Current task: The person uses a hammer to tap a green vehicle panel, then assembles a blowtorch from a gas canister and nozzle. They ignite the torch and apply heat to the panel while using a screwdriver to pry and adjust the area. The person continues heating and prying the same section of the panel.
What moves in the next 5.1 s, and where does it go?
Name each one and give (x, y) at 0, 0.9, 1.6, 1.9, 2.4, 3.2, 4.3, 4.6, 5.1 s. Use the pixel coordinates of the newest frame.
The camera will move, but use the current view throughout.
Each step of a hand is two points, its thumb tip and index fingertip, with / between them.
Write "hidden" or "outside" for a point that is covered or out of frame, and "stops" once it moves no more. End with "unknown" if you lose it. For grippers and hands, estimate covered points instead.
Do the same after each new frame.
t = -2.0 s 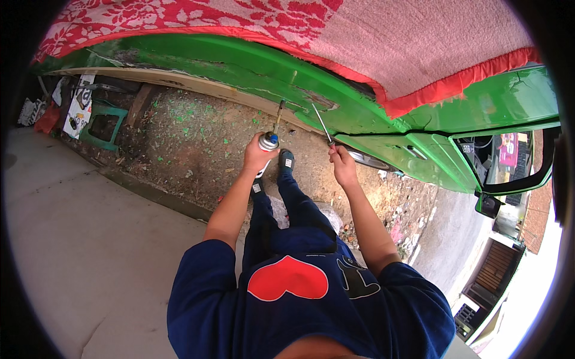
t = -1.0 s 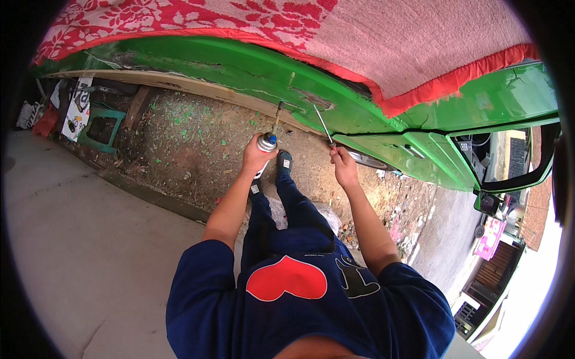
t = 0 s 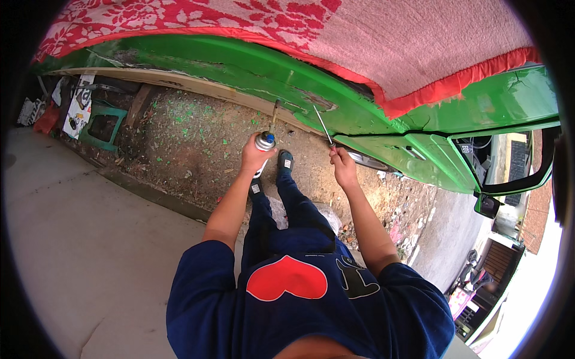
red-handled screwdriver: (326, 132) (322, 130) (318, 130) (313, 129) (314, 124) (311, 122) (304, 127) stops
right hand: (331, 152)/(331, 154) (328, 150)/(326, 153) (325, 149)/(326, 148) (319, 139)/(322, 133) (316, 129)/(318, 123) (315, 126)/(313, 121) (309, 132)/(306, 123) stops

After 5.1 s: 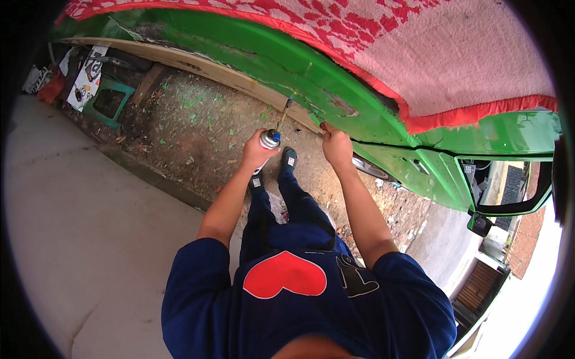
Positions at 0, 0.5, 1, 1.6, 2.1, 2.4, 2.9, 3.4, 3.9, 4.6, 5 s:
red-handled screwdriver: (322, 125) (320, 124) (317, 124) (316, 122) (312, 120) (311, 121) (310, 119) (313, 121) (314, 121) (316, 119) (324, 123)
right hand: (327, 132)/(324, 123) (323, 132)/(323, 124) (322, 132)/(322, 123) (321, 131)/(318, 121) (316, 129)/(314, 120) (316, 129)/(314, 119) (314, 128)/(312, 120) (318, 127)/(316, 118) (318, 128)/(315, 118) (319, 126)/(317, 116) (328, 130)/(325, 120)

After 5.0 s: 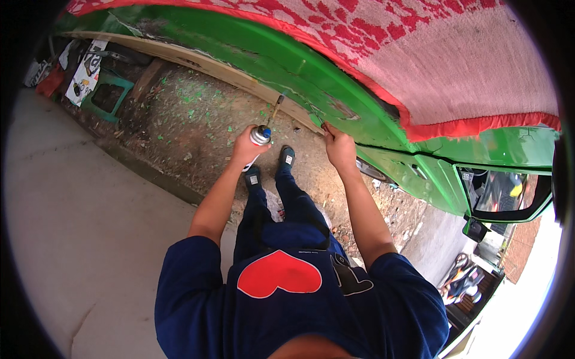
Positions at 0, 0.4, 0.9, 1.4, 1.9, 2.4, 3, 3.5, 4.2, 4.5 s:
red-handled screwdriver: (323, 126) (320, 126) (316, 125) (314, 124) (312, 123) (314, 121) (310, 121) (307, 118) stops
right hand: (327, 132)/(325, 122) (322, 133)/(323, 124) (319, 132)/(319, 123) (317, 130)/(316, 122) (316, 129)/(313, 121) (318, 128)/(315, 119) (313, 128)/(311, 118) (310, 124)/(310, 116) stops

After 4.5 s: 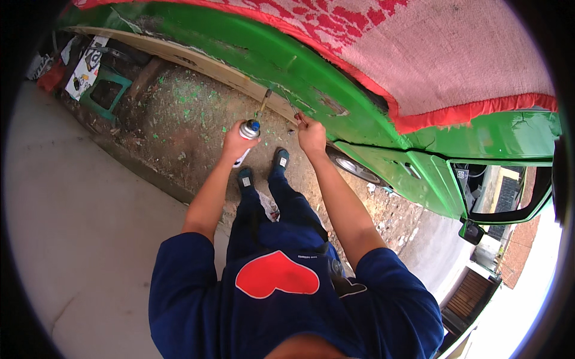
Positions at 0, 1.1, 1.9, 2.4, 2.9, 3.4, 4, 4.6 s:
red-handled screwdriver: (297, 115) (304, 123) (303, 121) (302, 120) (293, 119) (297, 119) (283, 108) (308, 123)
left hand: (260, 142)/(248, 126) (261, 144)/(248, 126) (265, 136)/(254, 121) (265, 137)/(253, 120) (260, 141)/(247, 125) (256, 141)/(244, 125) (249, 144)/(236, 127) (254, 137)/(241, 120)
right hand: (300, 121)/(299, 114) (308, 131)/(309, 121) (305, 130)/(306, 119) (303, 128)/(304, 116) (295, 127)/(293, 117) (299, 124)/(297, 115) (284, 110)/(286, 106) (312, 129)/(313, 121)

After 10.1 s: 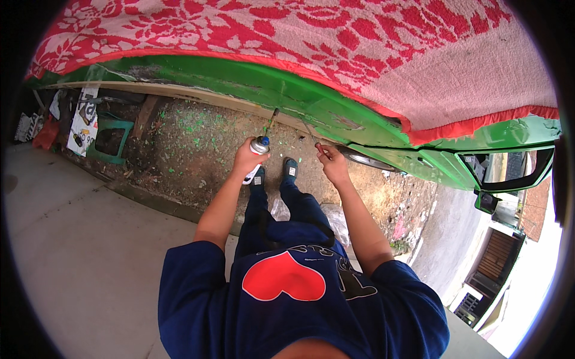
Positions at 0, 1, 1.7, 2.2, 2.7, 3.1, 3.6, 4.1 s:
gas canister blowtorch: (261, 144) (259, 150) (260, 153) (257, 150) (258, 151) (255, 151) (256, 151) (250, 152)
red-handled screwdriver: (315, 142) (314, 145) (311, 138) (304, 134) (302, 130) (307, 133) (309, 135) (297, 134)
left hand: (269, 155)/(258, 141) (268, 161)/(257, 145) (268, 163)/(257, 147) (266, 160)/(255, 143) (265, 161)/(254, 145) (263, 162)/(252, 145) (264, 161)/(252, 144) (258, 162)/(246, 144)
right hand: (318, 155)/(321, 148) (320, 156)/(318, 152) (314, 145)/(313, 136) (312, 143)/(307, 135) (310, 140)/(307, 132) (309, 140)/(308, 133) (311, 142)/(310, 133) (303, 142)/(301, 133)

